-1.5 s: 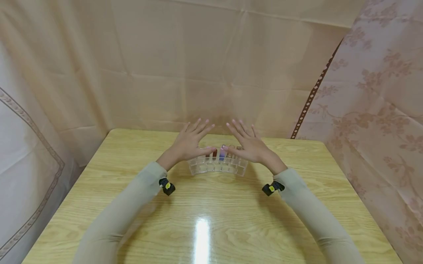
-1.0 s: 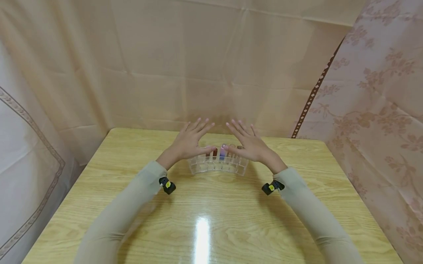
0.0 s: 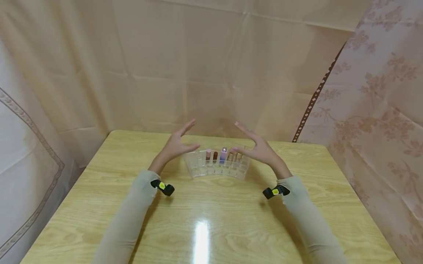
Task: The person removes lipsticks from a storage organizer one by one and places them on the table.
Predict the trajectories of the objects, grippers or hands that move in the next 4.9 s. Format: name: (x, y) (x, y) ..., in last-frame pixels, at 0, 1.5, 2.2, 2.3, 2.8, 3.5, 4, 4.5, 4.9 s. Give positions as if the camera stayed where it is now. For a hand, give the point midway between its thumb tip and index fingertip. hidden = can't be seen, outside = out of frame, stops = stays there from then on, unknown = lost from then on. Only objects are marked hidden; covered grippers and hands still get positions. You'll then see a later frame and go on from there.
left hand: (199, 132) (194, 149) stops
right hand: (236, 136) (240, 152) (238, 153) stops

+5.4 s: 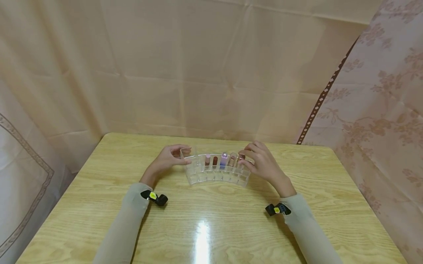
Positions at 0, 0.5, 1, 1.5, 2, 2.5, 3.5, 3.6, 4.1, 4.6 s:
rose-gold lipstick with metallic top: (241, 161) (240, 161) (241, 161) (241, 160) (242, 159) (242, 158) (245, 156) (246, 156) (254, 150) (264, 145)
right hand: (239, 159) (240, 159) (240, 158) (240, 157) (241, 157) (241, 156) (244, 153) (245, 153) (254, 148) (266, 142)

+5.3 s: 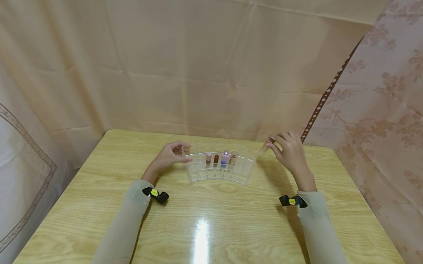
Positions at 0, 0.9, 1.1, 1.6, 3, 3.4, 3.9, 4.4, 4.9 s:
right hand: (268, 141) (267, 145) (267, 146) stops

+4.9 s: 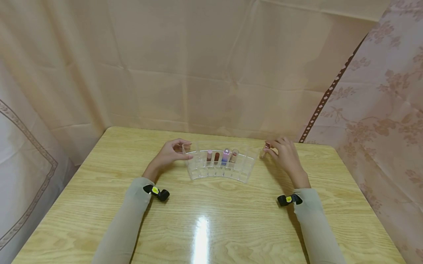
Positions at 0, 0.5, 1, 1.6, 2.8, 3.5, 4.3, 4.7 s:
right hand: (266, 147) (266, 146) (266, 146) (266, 146) (266, 144) (265, 136) (242, 139) (238, 145)

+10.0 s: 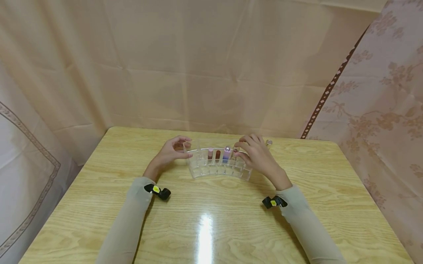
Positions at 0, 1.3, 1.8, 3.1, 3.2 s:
pink lipstick with clear cap: (235, 154) (236, 153) (238, 152) (256, 142) (258, 140)
right hand: (235, 151) (237, 148) (239, 147) (259, 137) (261, 135)

